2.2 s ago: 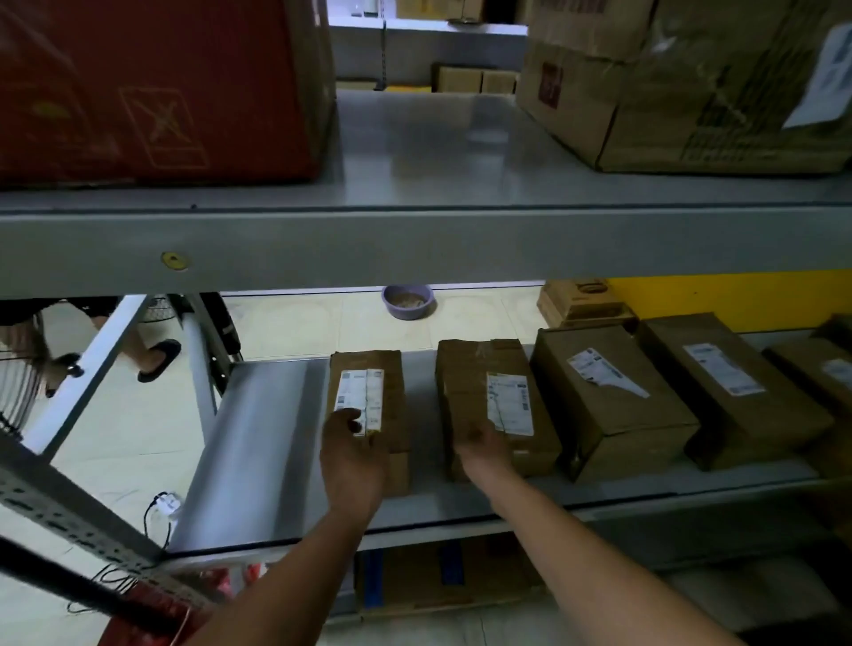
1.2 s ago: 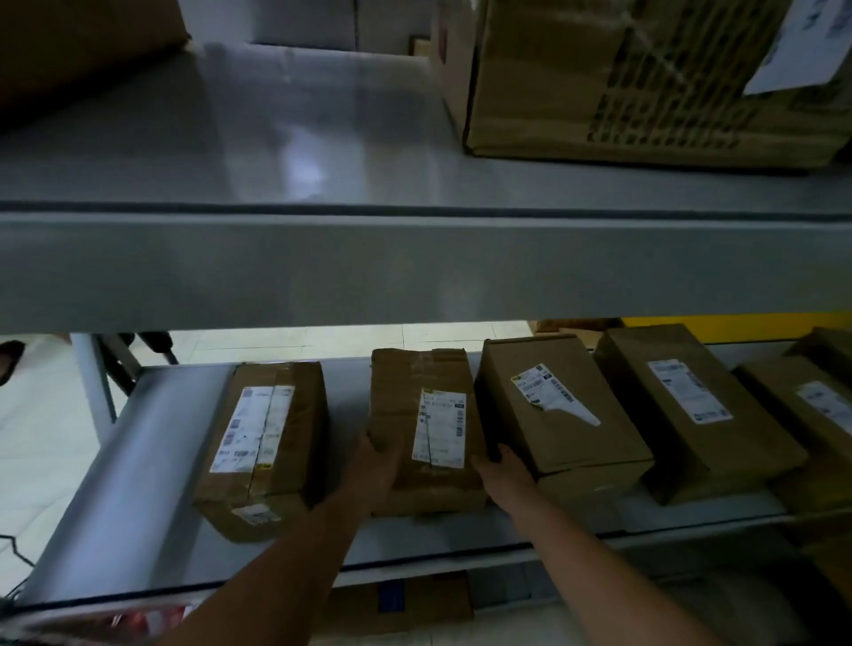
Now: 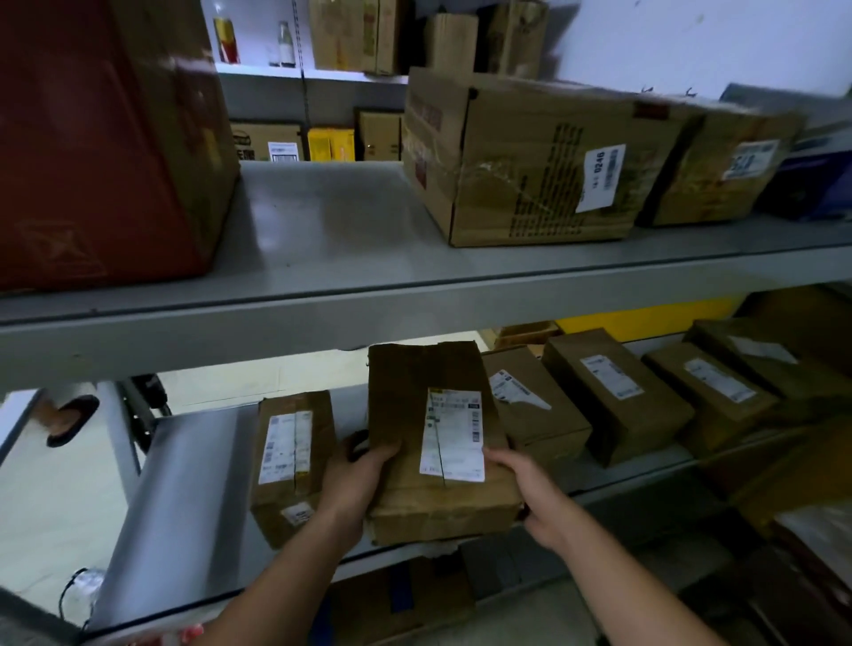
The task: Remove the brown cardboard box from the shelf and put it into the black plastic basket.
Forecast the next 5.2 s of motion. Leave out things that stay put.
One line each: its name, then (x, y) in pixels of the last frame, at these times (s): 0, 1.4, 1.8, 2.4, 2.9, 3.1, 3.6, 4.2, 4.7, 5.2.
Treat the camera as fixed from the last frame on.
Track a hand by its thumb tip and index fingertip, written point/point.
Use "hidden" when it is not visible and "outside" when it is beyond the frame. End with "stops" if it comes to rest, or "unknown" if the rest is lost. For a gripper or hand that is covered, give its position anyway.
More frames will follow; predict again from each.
brown cardboard box with split white label: (439, 442) (571, 517) (560, 497) (644, 488) (765, 481) outside outside hidden hidden hidden
left hand: (404, 434)/(379, 428) (498, 450)/(499, 519) (478, 443)/(490, 506) (585, 441)/(574, 493) (724, 401)/(676, 458) (802, 396)/(768, 458) outside unknown
right hand: (480, 446)/(476, 448) (644, 477)/(637, 418) (659, 441)/(621, 424) (766, 456)/(742, 428) outside/(842, 457) outside outside unknown

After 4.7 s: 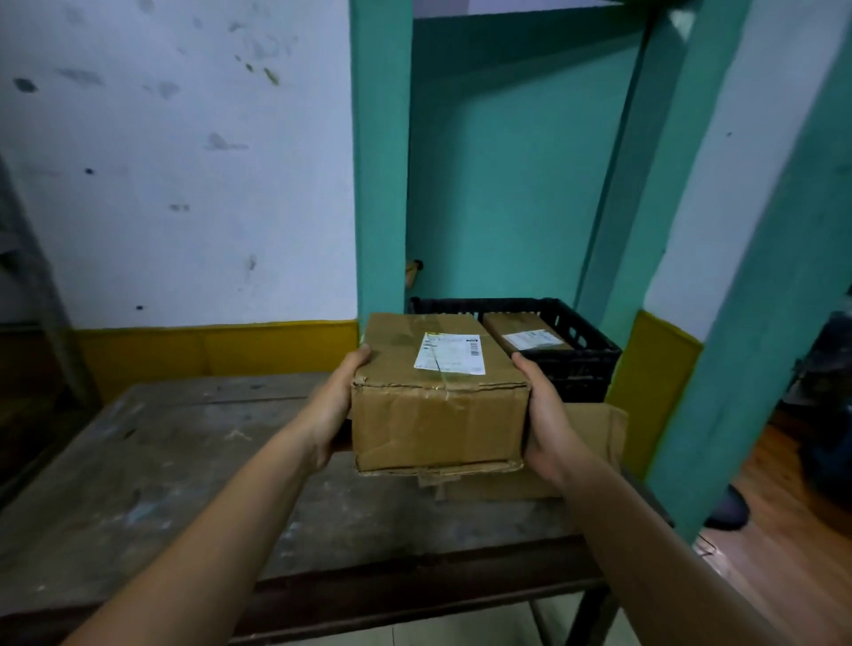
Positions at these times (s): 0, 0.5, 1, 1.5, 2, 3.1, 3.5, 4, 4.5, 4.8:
brown cardboard box with split white label: (437, 396) (483, 334) (496, 308) (475, 312) (463, 324) (463, 325) (453, 324) (453, 324) hidden hidden
left hand: (371, 342)/(391, 370) (435, 293)/(446, 317) (458, 281)/(466, 299) (443, 286)/(449, 302) (435, 302)/(433, 291) (441, 312)/(425, 306) (409, 319)/(389, 316) (214, 365)/(219, 361) outside outside
right hand: (510, 353)/(481, 365) (536, 303)/(512, 311) (539, 283)/(520, 288) (513, 291)/(498, 294) (493, 310)/(494, 301) (483, 310)/(487, 296) (456, 295)/(450, 286) (301, 339)/(295, 341) outside outside

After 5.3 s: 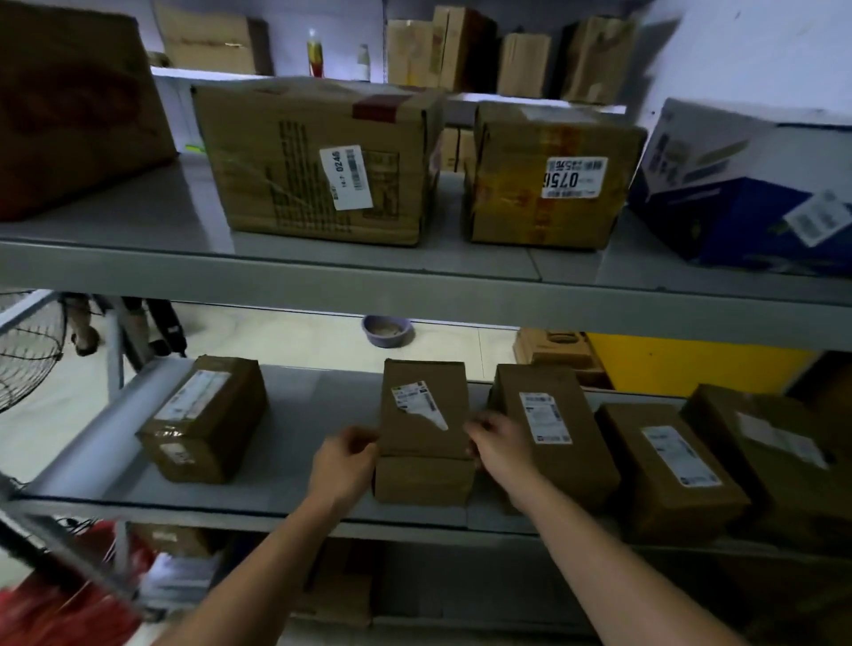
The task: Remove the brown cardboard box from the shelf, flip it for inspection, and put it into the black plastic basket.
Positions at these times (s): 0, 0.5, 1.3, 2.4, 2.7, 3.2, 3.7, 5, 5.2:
brown cardboard box with torn white label: (425, 430) (428, 433) (427, 418) (416, 454) (386, 446) (363, 433) (388, 424) (394, 438) (396, 442)
left hand: (379, 438)/(382, 435) (406, 411)/(378, 405) (399, 409)/(397, 409) (304, 361)/(300, 377) (289, 379)/(305, 386) (278, 371)/(280, 401) (309, 404)/(299, 394) (311, 375)/(306, 409) (310, 380)/(304, 414)
right hand: (463, 417)/(458, 421) (461, 406)/(465, 400) (452, 406)/(470, 400) (487, 413)/(501, 411) (476, 392)/(483, 404) (407, 430)/(431, 401) (448, 406)/(467, 388) (428, 392)/(442, 401) (430, 399)/(441, 408)

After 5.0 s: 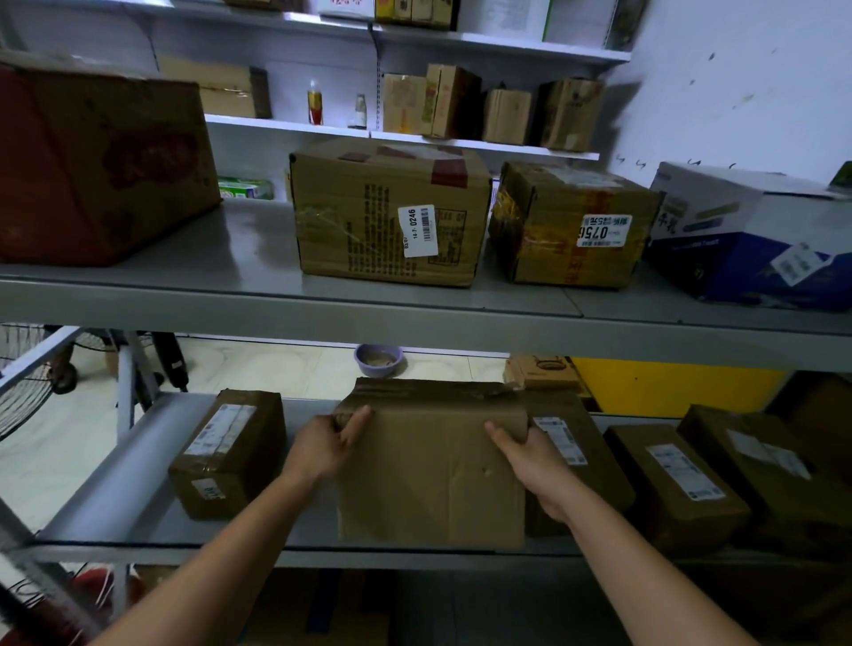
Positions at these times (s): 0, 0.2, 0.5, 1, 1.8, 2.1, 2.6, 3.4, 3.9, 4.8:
brown cardboard box with torn white label: (430, 464) (431, 467) (430, 459) (431, 446) (441, 446) (439, 451) (443, 452) (535, 490) outside hidden
left hand: (371, 404)/(362, 437) (372, 409)/(360, 441) (366, 407)/(361, 432) (389, 427)/(363, 410) (407, 443)/(371, 408) (407, 451)/(372, 409) (365, 417)/(372, 419) (481, 473)/(458, 441) outside unknown
right hand: (482, 416)/(486, 425) (483, 423)/(487, 432) (484, 451)/(492, 434) (478, 429)/(493, 421) (480, 452)/(504, 437) (485, 456)/(512, 438) (517, 429)/(539, 413) (638, 516)/(668, 485) unknown

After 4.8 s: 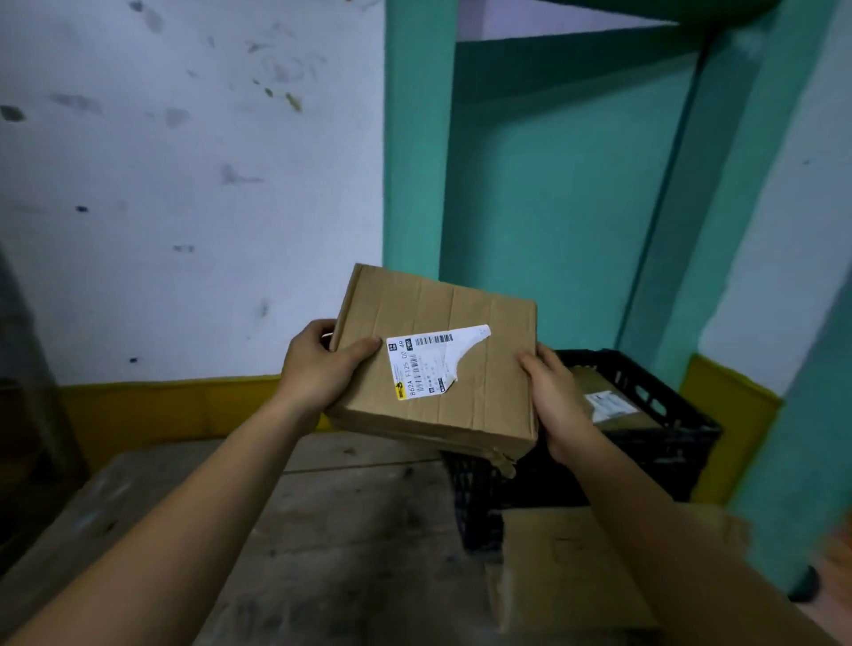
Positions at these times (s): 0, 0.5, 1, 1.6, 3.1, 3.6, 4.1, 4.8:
brown cardboard box with torn white label: (437, 362) (620, 323) (660, 319) (627, 347) (627, 370) (642, 360) (642, 360) hidden
left hand: (382, 331)/(356, 319) (572, 283)/(549, 276) (611, 277)/(586, 274) (583, 302)/(571, 302) (597, 326)/(575, 321) (581, 316)/(561, 307) (473, 327)/(448, 313) outside
right hand: (527, 349)/(524, 342) (706, 322)/(691, 324) (744, 326)/(733, 331) (694, 334)/(697, 346) (683, 358)/(674, 382) (670, 328)/(664, 316) (533, 323)/(525, 314) outside

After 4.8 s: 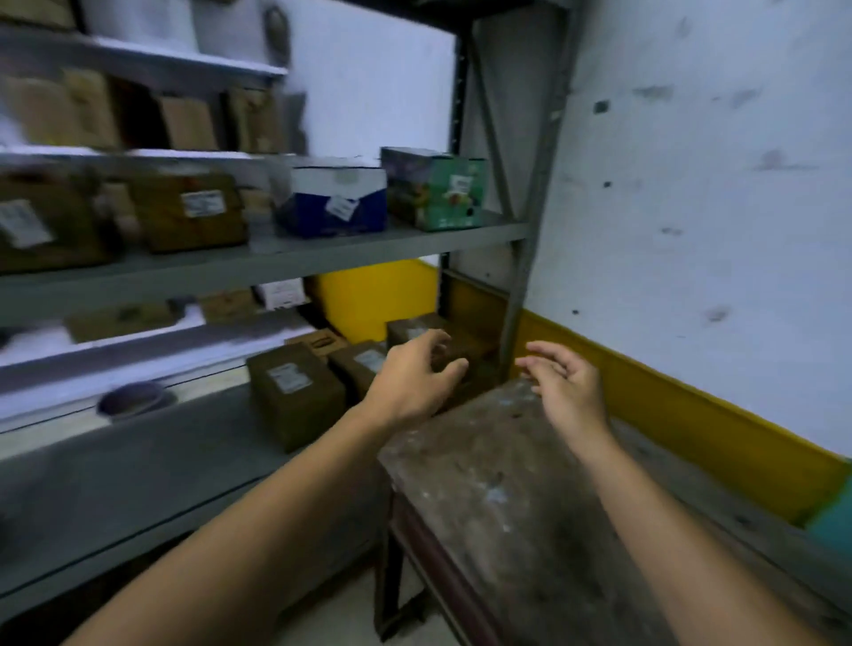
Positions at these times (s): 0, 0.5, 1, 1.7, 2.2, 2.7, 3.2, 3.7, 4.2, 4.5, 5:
brown cardboard box with rectangular white label: (296, 393) (296, 393) (296, 393) (294, 381) (292, 363) (298, 354) (286, 390) (275, 372) (275, 374) (276, 376) (283, 377)
left hand: (457, 355)/(441, 332) (296, 356)/(283, 343) (280, 342)/(274, 342) (287, 383)/(270, 393) (269, 373)/(263, 369) (251, 343)/(262, 357) (223, 360)/(216, 381) (220, 352)/(211, 364) (211, 357)/(218, 375) (215, 346)/(219, 357) (209, 354)/(212, 356)
right hand: (517, 361)/(512, 348) (361, 353)/(355, 345) (337, 339)/(333, 336) (320, 374)/(339, 378) (316, 364)/(331, 359) (332, 329)/(350, 338) (336, 340)/(342, 336) (316, 335)/(328, 336) (310, 339)/(330, 315) (285, 338)/(298, 309) (292, 322)/(296, 329)

